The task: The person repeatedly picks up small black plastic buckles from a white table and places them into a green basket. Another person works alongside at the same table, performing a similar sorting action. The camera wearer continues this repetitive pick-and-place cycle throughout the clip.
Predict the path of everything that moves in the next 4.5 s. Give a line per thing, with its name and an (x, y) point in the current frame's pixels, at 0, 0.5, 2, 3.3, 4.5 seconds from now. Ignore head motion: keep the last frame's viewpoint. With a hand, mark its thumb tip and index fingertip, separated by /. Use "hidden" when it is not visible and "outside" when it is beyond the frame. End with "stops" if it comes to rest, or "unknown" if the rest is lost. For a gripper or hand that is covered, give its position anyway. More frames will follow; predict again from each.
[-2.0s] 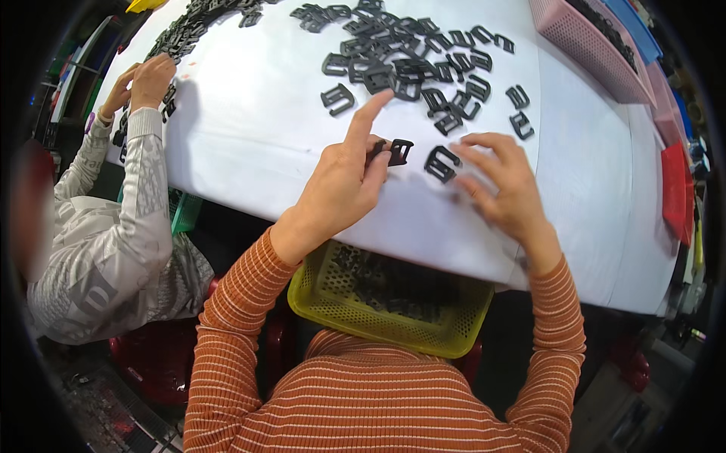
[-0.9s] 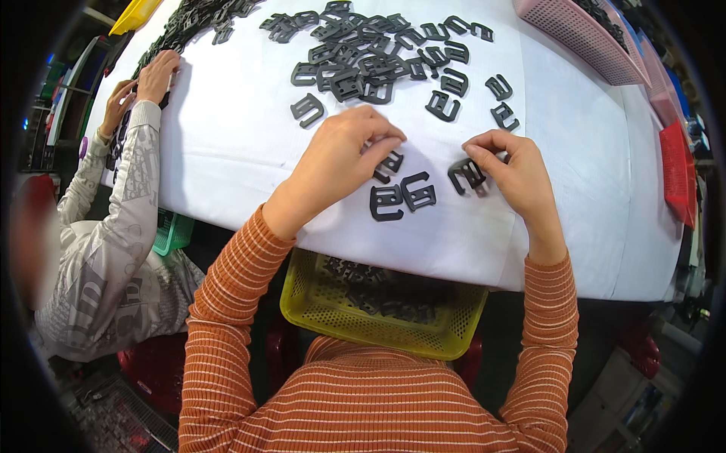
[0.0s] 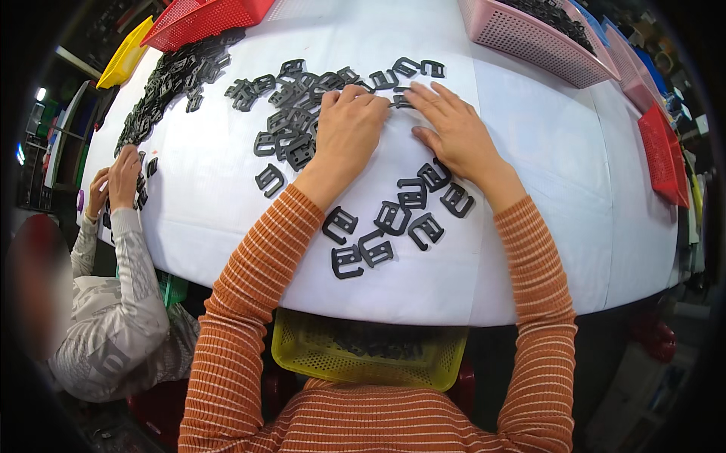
black plastic buckle: (425, 231) (425, 231) (425, 231) (421, 320) hidden
black plastic buckle: (270, 180) (270, 180) (270, 180) (270, 180) (340, 259)
left hand: (386, 116)/(385, 104) (394, 107)/(398, 85) (363, 256)/(358, 236) (332, 282)/(324, 236) (333, 263)/(338, 244)
right hand: (417, 124)/(414, 102) (425, 87)/(422, 69) (416, 230)/(409, 193) (379, 295)/(358, 260) (438, 253)/(440, 229)

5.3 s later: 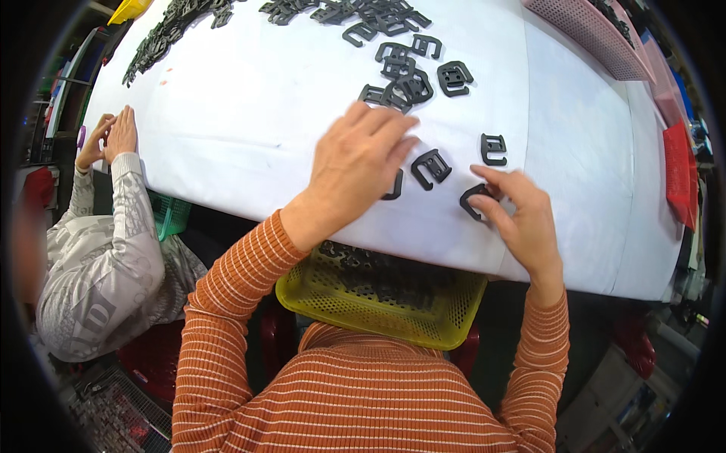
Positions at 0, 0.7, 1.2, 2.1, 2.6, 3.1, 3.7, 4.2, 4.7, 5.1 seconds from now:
black plastic buckle: hidden (379, 100) (353, 121) (353, 121) (353, 121) (357, 126) hidden hidden hidden hidden
black plastic buckle: (455, 78) (455, 78) (454, 78) (462, 112) (462, 112) (457, 116) hidden hidden hidden hidden
black plastic buckle: hidden hidden hidden hidden hidden hidden hidden hidden (502, 159) (491, 170)
left hand: (409, 143)/(414, 120) (374, 119)/(375, 87) (380, 64)/(392, 46) (351, 41)/(356, 37) (327, 60)/(336, 47) (376, 86)/(364, 50) (352, 202)/(366, 182) (386, 1)/outside (400, 156)/(432, 131) (409, 100)/(424, 67)
right hand: (475, 207)/(476, 182) (413, 76)/(412, 63) (441, 85)/(440, 72) (449, 81)/(452, 63) (434, 40)/(431, 29) (434, 72)/(426, 48) (419, 254)/(410, 221) (425, 100)/(449, 42) (489, 173)/(495, 135) (468, 126)/(474, 98)

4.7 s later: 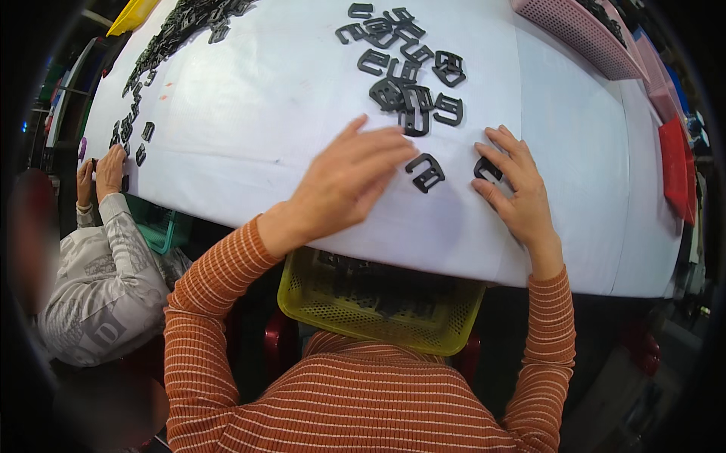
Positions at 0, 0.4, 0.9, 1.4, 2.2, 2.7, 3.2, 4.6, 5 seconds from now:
black plastic buckle: hidden hidden (370, 183) (368, 199) stops
black plastic buckle: (489, 168) (477, 178) (461, 192) (443, 207) stops
left hand: (381, 172)/(411, 145) (389, 114)/(403, 79) (357, 199)/(373, 172) (381, 137)/(392, 103) (436, 76)/(437, 58) (366, 62)/(366, 41) (341, 29)/(345, 12) (353, 19)/outside (350, 20)/(351, 1)
right hand: (475, 182)/(479, 144) (451, 137)/(456, 108) (450, 151)/(452, 127) (418, 165)/(418, 134) (484, 83)/(482, 69) (425, 74)/(424, 53) (416, 25)/(412, 15) (504, 89)/(503, 59) (484, 102)/(492, 64)

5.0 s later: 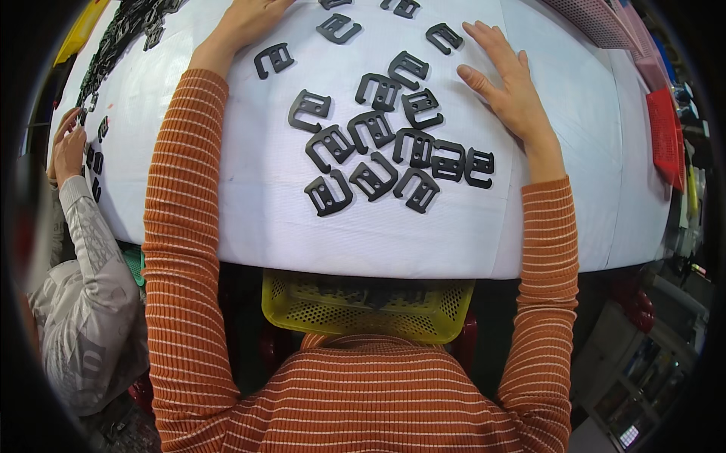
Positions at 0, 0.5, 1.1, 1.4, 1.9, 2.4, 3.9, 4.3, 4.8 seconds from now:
right hand: (458, 71)/(465, 28) (456, 72)/(465, 28) (442, 67)/(448, 27) (363, 18)/outside (383, 113)/(369, 91) (395, 291)/(383, 249) unknown

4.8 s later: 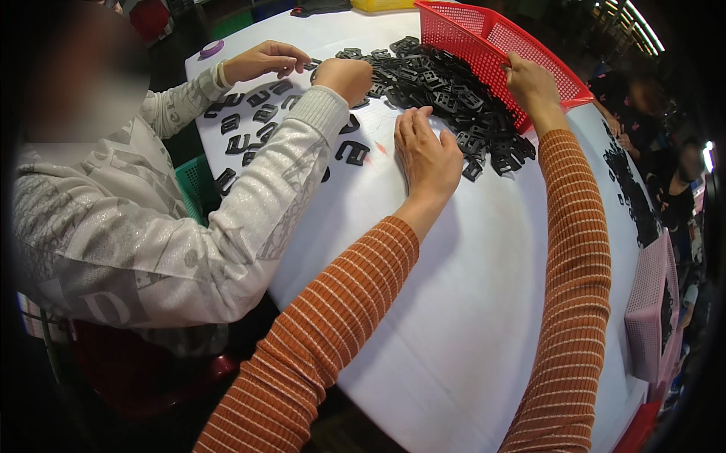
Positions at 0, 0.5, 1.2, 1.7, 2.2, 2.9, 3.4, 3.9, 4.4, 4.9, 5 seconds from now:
red plastic basket: (499, 59) (463, 60) (525, 88) (525, 81) (540, 91) hidden hidden hidden hidden hidden hidden
black plastic buckle: hidden hidden hidden hidden hidden (483, 403) (482, 409) (456, 420) stops
black plastic buckle: hidden hidden hidden hidden hidden hidden (476, 347) (476, 347) (459, 377) (467, 395) (467, 395)
black plastic buckle: hidden hidden hidden hidden hidden hidden (493, 378) (493, 378) (493, 378) (494, 363) (501, 369)
black plastic buckle: hidden hidden hidden hidden hidden hidden (510, 394) (510, 394) (511, 395) (498, 408) (501, 426)
left hand: (442, 129)/(425, 108) (439, 125)/(402, 96) (440, 129)/(410, 98) (431, 126)/(402, 99) (470, 168)/(461, 142) (496, 361)/(511, 349) (442, 388)/(462, 383) (453, 392)/(473, 382) (453, 363)/(460, 349) (480, 358)/(492, 343) (490, 365)/(496, 351)
right hand: (506, 65)/(515, 66) (478, 83)/(491, 76) (537, 116)/(541, 101) (512, 110)/(521, 90) (488, 140)/(476, 140) (528, 368)/(540, 346) (475, 418)/(481, 405) (472, 420)/(483, 411) (492, 405)/(512, 392) (483, 412)/(498, 399) (497, 414)/(518, 399)

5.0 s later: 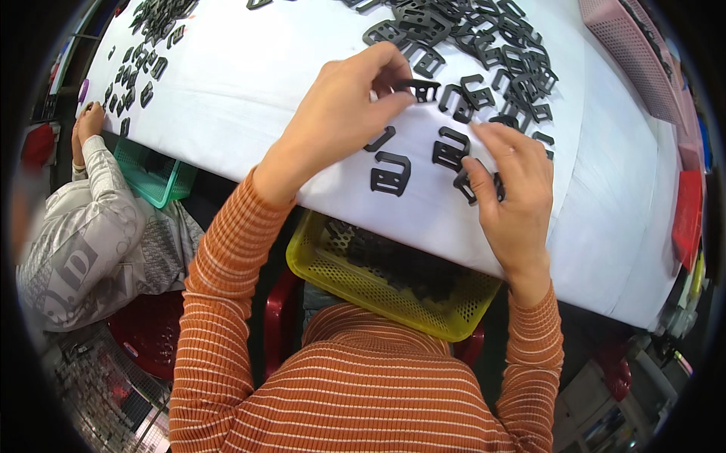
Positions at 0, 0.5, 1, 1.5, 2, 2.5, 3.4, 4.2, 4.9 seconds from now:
black plastic buckle: (379, 137) (379, 137) (379, 137) (372, 125) (386, 141) (399, 156) hidden hidden hidden
black plastic buckle: (417, 89) (466, 261) (466, 275) (522, 231) (510, 235) (510, 235) hidden hidden hidden
black plastic buckle: (543, 145) (543, 145) (543, 145) (543, 145) (503, 129) (513, 188) hidden hidden hidden
tangled black plastic buckles: hidden hidden hidden hidden hidden hidden hidden (542, 101) (539, 148)
left hand: (408, 95)/(404, 76) (459, 255)/(458, 258) (461, 266)/(466, 268) (368, 136)/(374, 89) (447, 115)/(460, 94) (479, 101)/(495, 85) (453, 120)/(485, 83) (435, 149)/(466, 141) (457, 131)/(480, 109)
right hand: (470, 161)/(481, 126) (470, 253)/(474, 240) (472, 249)/(472, 253) (508, 204)/(519, 186) (506, 143)/(509, 130) (520, 134)/(524, 112) (492, 175)/(516, 137) (530, 118)/(543, 95) (565, 148)/(567, 129)

